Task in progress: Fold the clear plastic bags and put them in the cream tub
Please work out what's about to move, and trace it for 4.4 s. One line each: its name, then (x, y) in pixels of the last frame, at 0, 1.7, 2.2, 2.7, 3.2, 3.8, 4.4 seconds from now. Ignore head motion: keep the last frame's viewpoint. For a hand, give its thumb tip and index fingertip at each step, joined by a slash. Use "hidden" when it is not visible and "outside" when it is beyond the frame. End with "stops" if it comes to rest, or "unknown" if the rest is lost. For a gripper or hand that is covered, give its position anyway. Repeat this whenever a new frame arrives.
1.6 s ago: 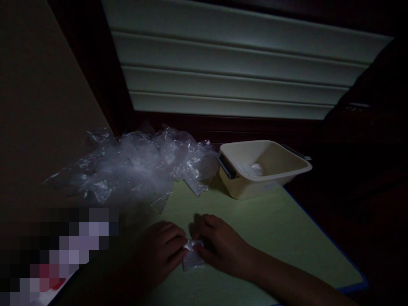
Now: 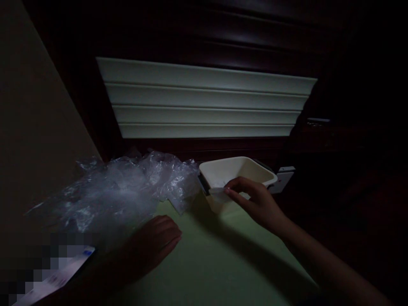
small folded clear plastic bag: (219, 192) (218, 188) (222, 187) (228, 186) (228, 186) hidden hidden
loose clear plastic bag: hidden hidden hidden hidden (130, 211) (132, 219) (145, 219)
left hand: (177, 234)/(179, 242) (220, 200)/(227, 200) (221, 202)/(225, 200) (146, 231)/(142, 233) (130, 230)/(130, 222) (125, 226)/(124, 218) (136, 230)/(137, 226)
right hand: (225, 190)/(224, 193) (225, 179)/(222, 174) (214, 176)/(213, 177) (175, 223)/(176, 220) (137, 240)/(137, 228) (133, 237)/(136, 225) (150, 209)/(151, 204)

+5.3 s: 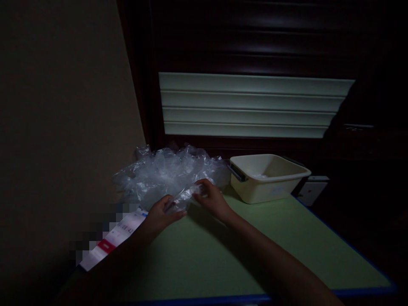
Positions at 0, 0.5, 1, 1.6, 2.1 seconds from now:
loose clear plastic bag: (185, 197) (187, 199) (184, 204) (187, 208) (200, 217)
left hand: (185, 210)/(179, 205) (188, 219)/(183, 209) (183, 206)/(181, 210) (176, 196)/(179, 206) (182, 204)/(182, 198)
right hand: (191, 189)/(193, 184) (195, 184)/(194, 180) (196, 180)/(193, 182) (199, 196)/(197, 193) (218, 200)/(216, 200)

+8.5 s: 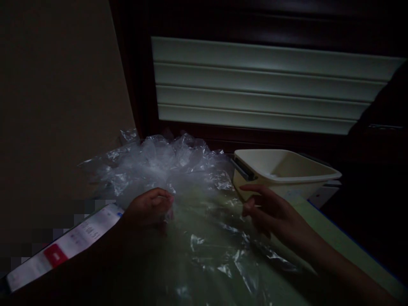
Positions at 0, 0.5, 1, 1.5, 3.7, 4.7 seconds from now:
loose clear plastic bag: (214, 247) (209, 254) (216, 260) (221, 263) (241, 249) (230, 251)
left hand: (178, 202)/(173, 203) (168, 212)/(172, 192) (183, 247)/(190, 236) (182, 264)/(198, 238) (171, 247)/(194, 245) (190, 243)/(189, 250)
right hand: (243, 202)/(236, 192) (234, 225)/(221, 212) (237, 261)/(220, 226) (226, 246)/(217, 222) (205, 300)/outside (218, 240)/(215, 232)

